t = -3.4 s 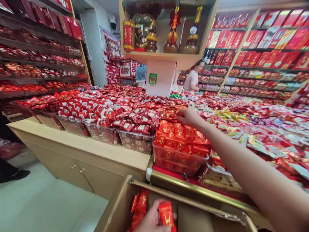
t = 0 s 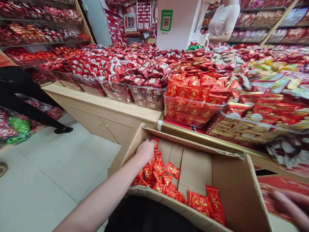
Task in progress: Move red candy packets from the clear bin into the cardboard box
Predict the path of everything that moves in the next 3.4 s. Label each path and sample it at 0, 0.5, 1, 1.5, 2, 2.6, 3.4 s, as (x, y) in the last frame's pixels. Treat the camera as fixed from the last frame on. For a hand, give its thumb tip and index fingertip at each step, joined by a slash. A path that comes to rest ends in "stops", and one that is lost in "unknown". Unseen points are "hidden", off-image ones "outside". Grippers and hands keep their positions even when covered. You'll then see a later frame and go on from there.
small bunch of red candy packets: hidden (156, 146) (167, 149) (160, 149) (158, 151) (161, 158) (167, 148)
left hand: (153, 147)/(154, 142) (157, 149)/(157, 141) (168, 145)/(169, 146) (156, 148)/(162, 144) (154, 151)/(161, 143) (156, 162)/(158, 156) (171, 152)/(168, 142)

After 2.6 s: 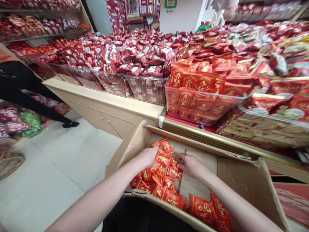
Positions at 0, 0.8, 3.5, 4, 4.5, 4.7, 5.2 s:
small bunch of red candy packets: (162, 157) (168, 148) hidden hidden hidden hidden hidden
red candy packet: hidden hidden hidden (166, 153) (172, 153) (170, 155) (175, 151)
left hand: (156, 162)/(158, 155) (172, 152)/(169, 141) unknown
right hand: (179, 164)/(179, 162) (172, 159)/(171, 156) (222, 57)/(221, 55) (170, 161)/(169, 150) (169, 162)/(166, 147) (170, 167)/(166, 147) (173, 158)/(176, 157)

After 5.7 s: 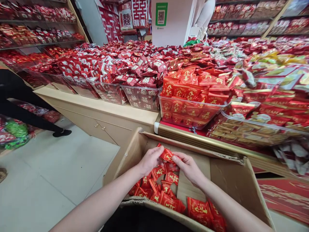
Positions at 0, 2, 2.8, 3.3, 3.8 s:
red candy packet: hidden hidden hidden (161, 162) (169, 159)
right hand: (173, 157)/(167, 156) (191, 56)/(193, 53) (187, 62)/(183, 62) (171, 170)/(168, 161) (176, 162)/(174, 162)

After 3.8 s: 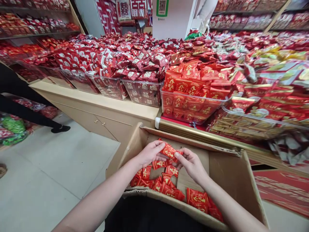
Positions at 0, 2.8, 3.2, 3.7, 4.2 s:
red candy packet: hidden hidden (171, 160) (171, 158) (167, 153)
left hand: (166, 145)/(168, 147) (159, 170)/(159, 167) (158, 158)/(157, 159) (171, 161)/(170, 151) (169, 158)/(170, 154)
right hand: (176, 155)/(174, 156) (192, 52)/(183, 73) (175, 164)/(171, 153) (172, 159)/(172, 156) (174, 149)/(171, 152)

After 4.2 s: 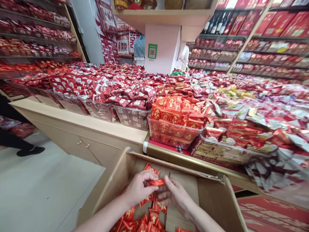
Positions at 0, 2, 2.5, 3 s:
right hand: (163, 179)/(161, 182) (191, 103)/(192, 103) (191, 98)/(189, 98) (191, 101)/(190, 99)

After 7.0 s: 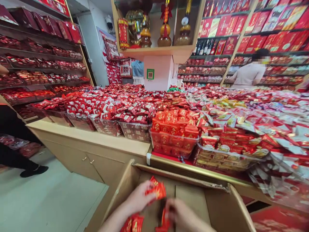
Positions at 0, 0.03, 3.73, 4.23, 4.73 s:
red candy packet: (168, 204) (168, 204) (156, 182) (156, 179) (158, 180)
left hand: (156, 195)/(156, 190) (156, 189)/(157, 184) (158, 187)/(158, 178) (159, 184)/(159, 177) (156, 182)/(155, 174)

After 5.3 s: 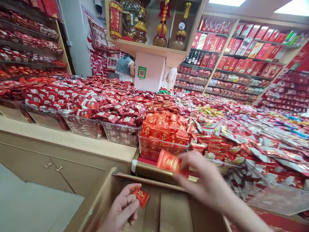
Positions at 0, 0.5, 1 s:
red candy packet: (171, 163) (182, 124) (183, 122)
left hand: (141, 200)/(142, 188) (148, 217)/(148, 212) (147, 222)/(149, 216)
right hand: (179, 172)/(183, 172) (183, 121)/(188, 125) (184, 123)/(188, 126)

